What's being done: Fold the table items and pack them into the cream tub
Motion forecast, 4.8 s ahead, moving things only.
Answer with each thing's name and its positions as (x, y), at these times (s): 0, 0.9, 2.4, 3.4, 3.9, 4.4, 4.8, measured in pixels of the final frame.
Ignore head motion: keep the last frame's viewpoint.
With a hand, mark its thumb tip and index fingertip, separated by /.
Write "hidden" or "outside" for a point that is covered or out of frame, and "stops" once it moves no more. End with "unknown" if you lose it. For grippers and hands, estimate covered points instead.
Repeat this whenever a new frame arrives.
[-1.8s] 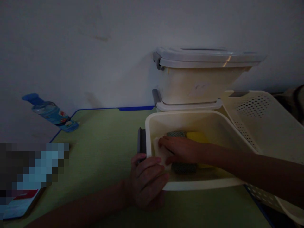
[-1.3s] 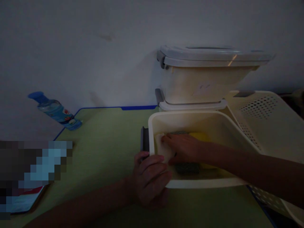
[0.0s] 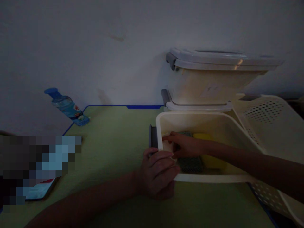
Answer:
blue-capped clear bottle: (68, 108) (68, 108) (68, 108) (70, 107) (72, 108) (76, 110) (81, 112)
left hand: (172, 176)/(178, 170) (152, 175)/(168, 162) unknown
right hand: (173, 157)/(161, 141) (163, 137)/(158, 134) (103, 140)/(109, 127) stops

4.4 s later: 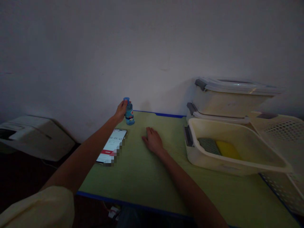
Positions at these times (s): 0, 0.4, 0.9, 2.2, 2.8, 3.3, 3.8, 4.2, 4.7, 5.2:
blue-capped clear bottle: (129, 112) (132, 113) (135, 115) (151, 124) (151, 124) (150, 121) (149, 122) (148, 122) (149, 122) (150, 121)
left hand: (127, 98)/(130, 103) (130, 99)/(134, 104) (134, 101)/(138, 106) (149, 114)/(154, 116) (146, 118)/(152, 124) (146, 121)/(151, 126) (148, 121)/(150, 124) (148, 121)/(148, 123) (150, 123)/(147, 124) (152, 125)/(148, 125)
right hand: (143, 136)/(147, 128) (143, 136)/(146, 128) (144, 136)/(147, 127) (146, 137)/(149, 127) (145, 137)/(153, 122) (145, 135)/(152, 121) (147, 131)/(150, 122) (148, 130)/(149, 124) stops

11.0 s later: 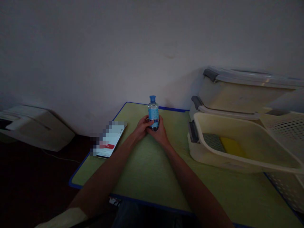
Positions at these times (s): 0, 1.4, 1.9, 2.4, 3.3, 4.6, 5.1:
blue-capped clear bottle: (153, 113) (148, 113) (149, 115) (146, 117) (147, 123) (173, 115) (239, 107)
left hand: (155, 121)/(153, 116) (146, 112)/(152, 116) (146, 111)/(152, 116) (142, 110)/(152, 115) (146, 113)/(159, 123) (155, 112)/(166, 118) (213, 126)/(205, 102)
right hand: (146, 128)/(155, 113) (144, 131)/(150, 113) (143, 131)/(152, 112) (154, 120)/(154, 112) (157, 105)/(157, 104) (192, 94)/(201, 95) (279, 93)/(279, 97)

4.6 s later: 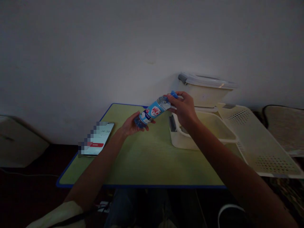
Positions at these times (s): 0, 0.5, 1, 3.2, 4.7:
blue-capped clear bottle: (155, 110) (206, 102) (212, 118) (196, 131) (203, 133)
left hand: (141, 109)/(150, 114) (182, 116)/(177, 99) (194, 124)/(192, 114) unknown
right hand: (167, 93)/(173, 94) (217, 91)/(218, 94) (221, 123)/(219, 117) (209, 137)/(202, 133) (232, 85)/(233, 82)

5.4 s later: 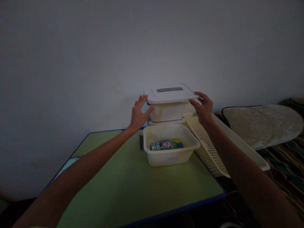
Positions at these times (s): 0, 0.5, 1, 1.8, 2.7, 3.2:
white tub lid with grey handle: (171, 92) (171, 119) (170, 132) (169, 137) stops
left hand: (153, 106)/(149, 94) (146, 142)/(142, 127) (146, 152)/(145, 140) (145, 155)/(146, 145) (148, 139)/(151, 134) (146, 137)/(150, 134)
right hand: (189, 98)/(193, 90) (195, 132)/(200, 122) (191, 145)/(195, 137) (190, 149)/(193, 142) (187, 136)/(185, 130) (191, 137)/(185, 130)

